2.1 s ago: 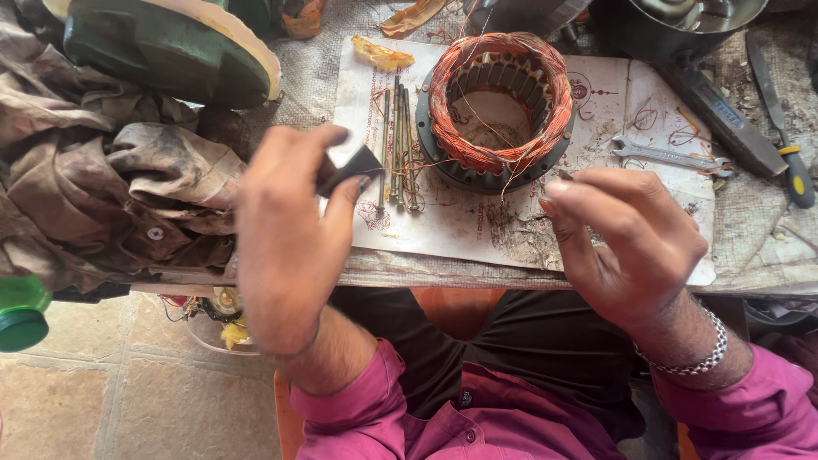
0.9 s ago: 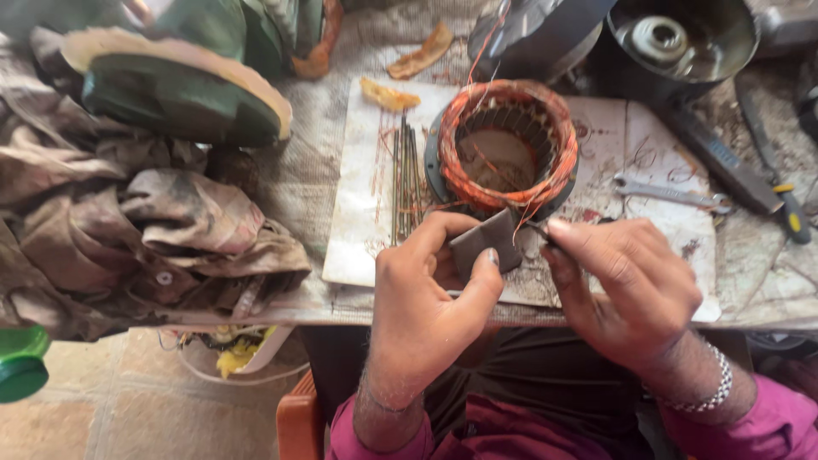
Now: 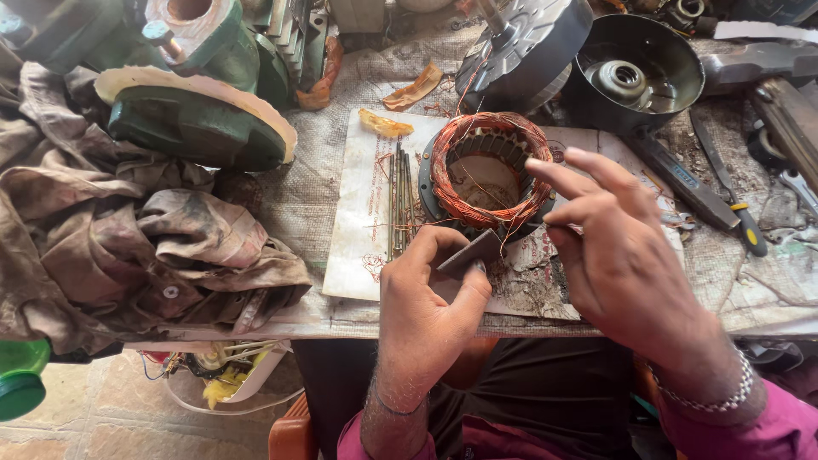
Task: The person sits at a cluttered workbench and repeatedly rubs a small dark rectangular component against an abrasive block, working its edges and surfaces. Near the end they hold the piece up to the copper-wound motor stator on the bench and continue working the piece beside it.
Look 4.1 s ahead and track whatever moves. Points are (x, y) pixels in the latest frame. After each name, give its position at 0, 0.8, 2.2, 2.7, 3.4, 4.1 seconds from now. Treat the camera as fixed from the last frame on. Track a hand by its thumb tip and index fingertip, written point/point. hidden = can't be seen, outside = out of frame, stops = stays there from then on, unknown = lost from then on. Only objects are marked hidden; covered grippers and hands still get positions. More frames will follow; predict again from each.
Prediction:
dark folded abrasive block: (469, 256) (474, 245) (485, 245) (486, 245) (489, 252) (484, 243)
copper-wound motor stator: (488, 176) (511, 182) stops
left hand: (477, 267)/(470, 252) (478, 258)/(472, 241) (494, 260)/(493, 234) (489, 255)/(488, 246) (488, 253)/(486, 252) (493, 250)/(490, 236)
right hand: (551, 228)/(556, 216) (562, 222)/(569, 215) (520, 262)/(519, 243) (516, 267)/(514, 249) (525, 258)/(532, 242) (516, 254)/(518, 233)

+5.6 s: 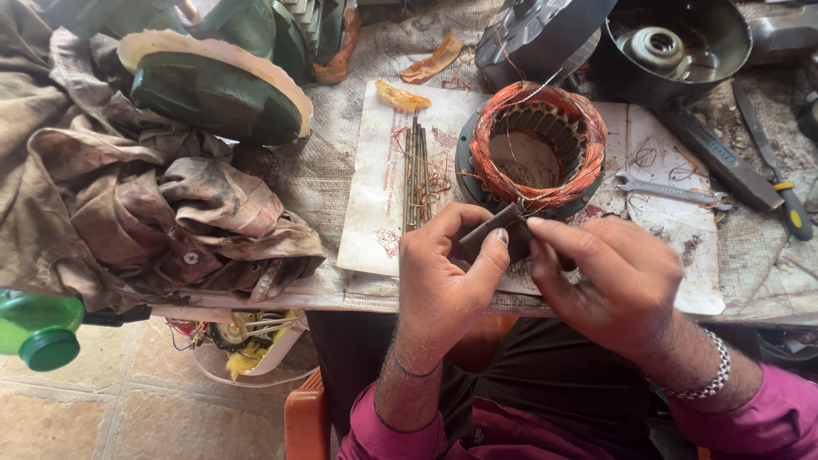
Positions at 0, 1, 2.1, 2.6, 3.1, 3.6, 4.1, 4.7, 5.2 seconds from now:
dark folded abrasive block: (495, 230) (484, 228) (476, 225) (474, 225) (475, 226) (478, 225) stops
left hand: (501, 234)/(496, 228) (493, 231)/(488, 227) (489, 228)/(483, 226) (489, 228)/(483, 223) (492, 229)/(484, 224) (494, 230)/(486, 220) (496, 228)/(487, 215) (496, 230)/(494, 193) (493, 226)/(492, 190)
right hand: (541, 237)/(539, 220) (522, 254)/(516, 234) (515, 246)/(514, 212) (518, 250)/(509, 217) (524, 247)/(515, 220) (526, 247)/(517, 219) (528, 246)/(519, 216) (537, 244)/(528, 212) (541, 249)/(528, 214)

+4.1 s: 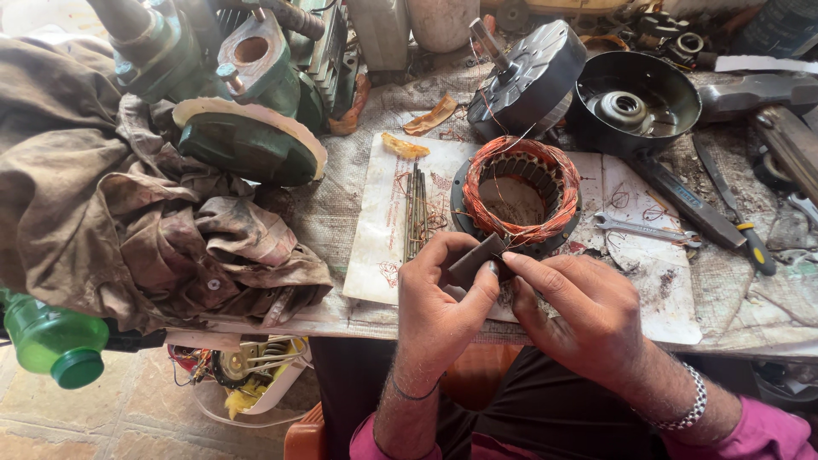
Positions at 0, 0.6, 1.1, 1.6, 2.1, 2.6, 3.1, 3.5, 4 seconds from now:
left hand: (492, 264)/(483, 252) (492, 266)/(489, 231) (488, 262)/(487, 228) (489, 263)/(489, 230) (488, 273)/(491, 229) (485, 263)/(488, 230) stops

